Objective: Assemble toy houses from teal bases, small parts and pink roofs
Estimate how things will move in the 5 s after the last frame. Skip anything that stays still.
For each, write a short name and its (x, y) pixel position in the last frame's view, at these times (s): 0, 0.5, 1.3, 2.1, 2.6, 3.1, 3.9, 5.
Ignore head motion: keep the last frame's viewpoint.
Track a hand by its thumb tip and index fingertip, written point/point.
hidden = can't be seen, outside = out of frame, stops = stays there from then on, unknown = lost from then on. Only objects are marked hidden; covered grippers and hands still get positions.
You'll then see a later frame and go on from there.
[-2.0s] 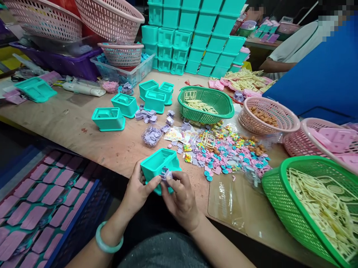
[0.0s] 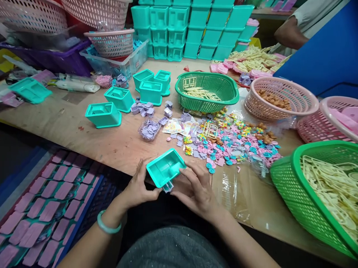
teal toy house base: (166, 168) (170, 170) (170, 169) (173, 169) (175, 171) (174, 172) (160, 167) (153, 170)
small purple house attachment: (168, 187) (169, 188) (171, 187) (175, 186) (174, 185) (173, 187) (155, 163) (150, 169)
left hand: (160, 187)/(157, 159) (169, 194)/(153, 158) (164, 190)/(154, 157) (176, 192)/(155, 157) (169, 185)/(155, 158) (169, 187)/(154, 156) (147, 163)/(151, 158) (142, 167)/(145, 162)
right hand: (174, 190)/(179, 173) (173, 188)/(169, 173) (170, 192)/(169, 183) (177, 188)/(172, 172) (177, 182)/(172, 171) (176, 185)/(172, 172) (162, 166)/(164, 148) (169, 138)/(169, 141)

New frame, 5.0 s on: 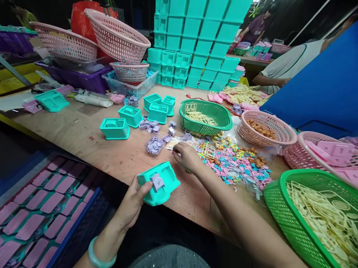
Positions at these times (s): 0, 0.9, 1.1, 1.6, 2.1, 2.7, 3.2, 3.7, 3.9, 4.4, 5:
teal toy house base: (158, 183) (165, 185) (165, 185) (161, 178) (180, 182) stops
small purple house attachment: (157, 182) (173, 189) (174, 189) (162, 194) (176, 199) stops
small round pink piece: (173, 152) (178, 190) (177, 191) (163, 196) hidden hidden hidden hidden hidden hidden hidden
bunch of purple plastic parts: (167, 138) (167, 138) (167, 138) (167, 138) (167, 138) (174, 151) (170, 152) (172, 152) (156, 148) (115, 104) hidden
left hand: (151, 179)/(152, 175) (169, 191)/(160, 176) (170, 192)/(159, 178) (159, 190)/(154, 170) (164, 155)/(158, 147) (178, 139)/(177, 139) (174, 141)/(175, 140) (177, 144)/(175, 140) (155, 136)/(157, 134) (112, 94)/(114, 92) (135, 78)/(137, 78)
right hand: (174, 154)/(173, 157) (183, 195)/(178, 197) (183, 193)/(179, 197) (194, 174)/(191, 175) (174, 142)/(169, 135) (188, 136)/(184, 135) (209, 126)/(207, 121) (170, 131)/(163, 129) (162, 131)/(154, 130) (167, 131)/(163, 134) (194, 132)/(189, 132)

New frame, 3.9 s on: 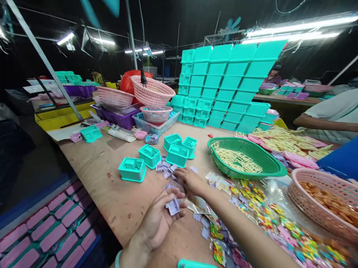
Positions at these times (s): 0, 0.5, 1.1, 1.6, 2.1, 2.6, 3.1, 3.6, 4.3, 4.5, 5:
bunch of purple plastic parts: (173, 206) (138, 143) hidden hidden hidden hidden hidden hidden hidden hidden hidden
sticker sheet: hidden hidden hidden (199, 199) (199, 199) (218, 184) (230, 210) (206, 199) (204, 198) (197, 200) (228, 211)
left hand: (173, 195)/(176, 191) (138, 136)/(140, 134) (160, 126)/(161, 124) (184, 199)/(190, 182) (228, 203)/(222, 190) (231, 186)/(224, 182) (240, 203)/(240, 200) (213, 188)/(209, 187) (210, 192)/(201, 173) (206, 194)/(204, 181) (258, 210)/(244, 207)
right hand: (181, 178)/(173, 175) (187, 183)/(182, 185) (223, 191)/(216, 189) (243, 203)/(235, 201) (220, 180)/(226, 180) (259, 187)/(253, 182) (277, 205)/(262, 194) (243, 181)/(236, 167) (241, 169)/(245, 169) (252, 163)/(254, 163) (263, 195)/(247, 191)

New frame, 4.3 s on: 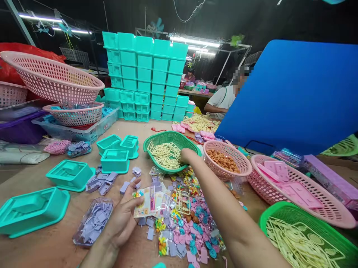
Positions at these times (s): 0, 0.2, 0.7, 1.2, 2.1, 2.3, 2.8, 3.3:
sticker sheet: (145, 203) (138, 210) (160, 212) (150, 211) outside outside outside outside
cream plastic parts frame: hidden hidden (180, 198) (158, 196) outside outside outside outside
left hand: (146, 197)/(140, 177) (142, 203)/(141, 186) (178, 202)/(171, 201) (156, 193)/(150, 194) outside outside outside outside
right hand: (176, 157)/(180, 155) (181, 150)/(183, 149) (182, 183)/(175, 181) (179, 150)/(179, 149) outside outside outside outside

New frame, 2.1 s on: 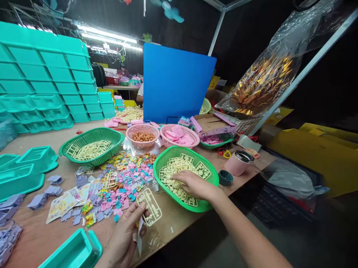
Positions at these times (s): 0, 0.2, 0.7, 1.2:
sticker sheet: (139, 237) (139, 244) (98, 255) (126, 266)
cream plastic parts frame: (149, 206) (150, 217) (121, 218) (140, 235)
cream plastic accessory frame: hidden hidden (114, 207) (136, 217)
left hand: (149, 204)/(146, 210) (148, 209)/(146, 214) (113, 211)/(119, 211) (128, 223)/(136, 222)
right hand: (180, 189)/(169, 184) (185, 192)/(176, 188) (181, 189)/(181, 189) (143, 200)/(148, 193)

